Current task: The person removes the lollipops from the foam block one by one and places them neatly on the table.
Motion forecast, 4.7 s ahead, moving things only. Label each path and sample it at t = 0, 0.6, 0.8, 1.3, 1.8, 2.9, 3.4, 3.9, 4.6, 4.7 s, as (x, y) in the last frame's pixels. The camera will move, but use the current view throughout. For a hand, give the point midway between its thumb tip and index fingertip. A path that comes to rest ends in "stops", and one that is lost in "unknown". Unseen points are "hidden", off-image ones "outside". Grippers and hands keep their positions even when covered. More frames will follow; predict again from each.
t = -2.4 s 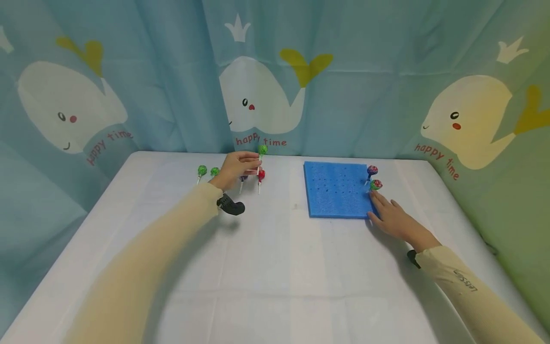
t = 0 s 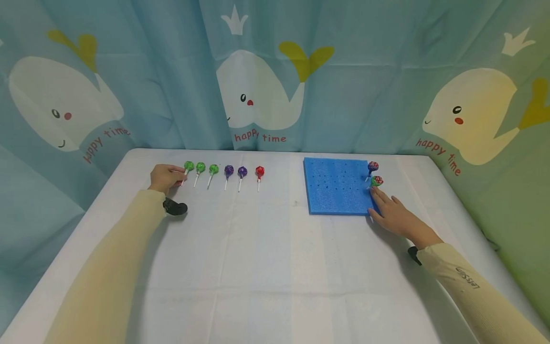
left hand: (183, 174) (182, 174) (182, 173) (175, 169) (172, 159) (232, 146) (275, 149) (328, 163) (370, 179) (372, 180)

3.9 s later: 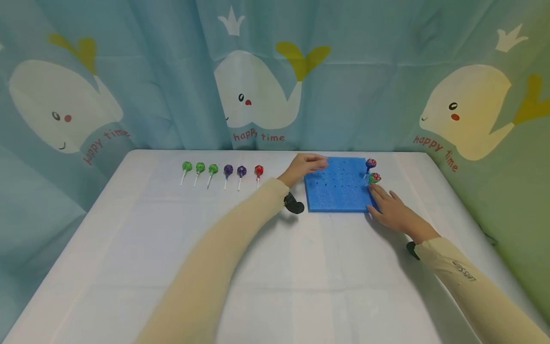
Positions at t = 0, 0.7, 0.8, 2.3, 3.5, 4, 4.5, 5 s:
green lollipop: (374, 179) (374, 179) (374, 179) (362, 170) (293, 161) (274, 163) (271, 169) (273, 171)
left hand: (326, 161) (367, 176) (370, 177) (366, 174) (295, 168) (275, 170) (272, 176) (273, 178)

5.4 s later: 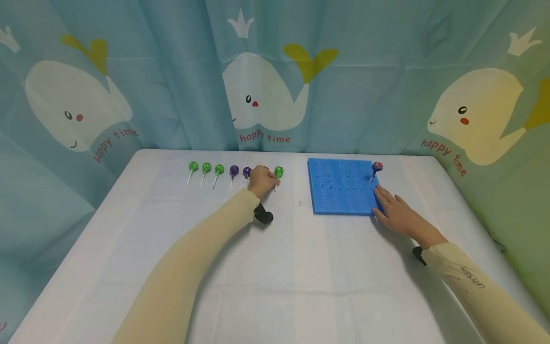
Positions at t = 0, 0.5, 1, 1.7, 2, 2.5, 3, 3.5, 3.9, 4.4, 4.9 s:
left hand: (277, 180) (276, 181) (277, 182) (278, 181) (274, 173) (281, 168) (286, 177) (277, 178) (276, 181) (276, 182) (286, 165)

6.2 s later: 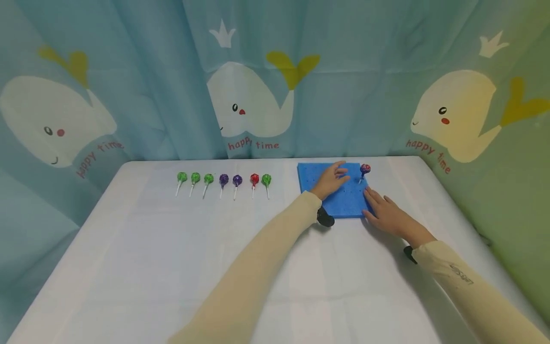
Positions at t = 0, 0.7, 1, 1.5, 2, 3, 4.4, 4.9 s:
purple lollipop: (364, 170) (364, 170) (364, 172) (362, 175) (347, 165) (303, 155) (173, 160) (164, 176)
left hand: (349, 169) (360, 170) (362, 173) (363, 175) (351, 168) (303, 160) (171, 164) (160, 181)

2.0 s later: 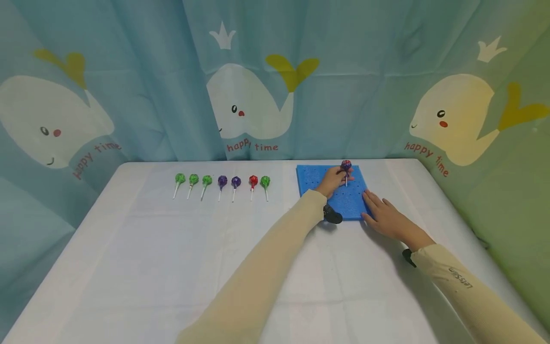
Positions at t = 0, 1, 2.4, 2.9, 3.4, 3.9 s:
purple lollipop: (346, 167) (303, 158) (171, 161) (162, 177) stops
left hand: (350, 171) (302, 162) (170, 165) (158, 182) (161, 183) (162, 185)

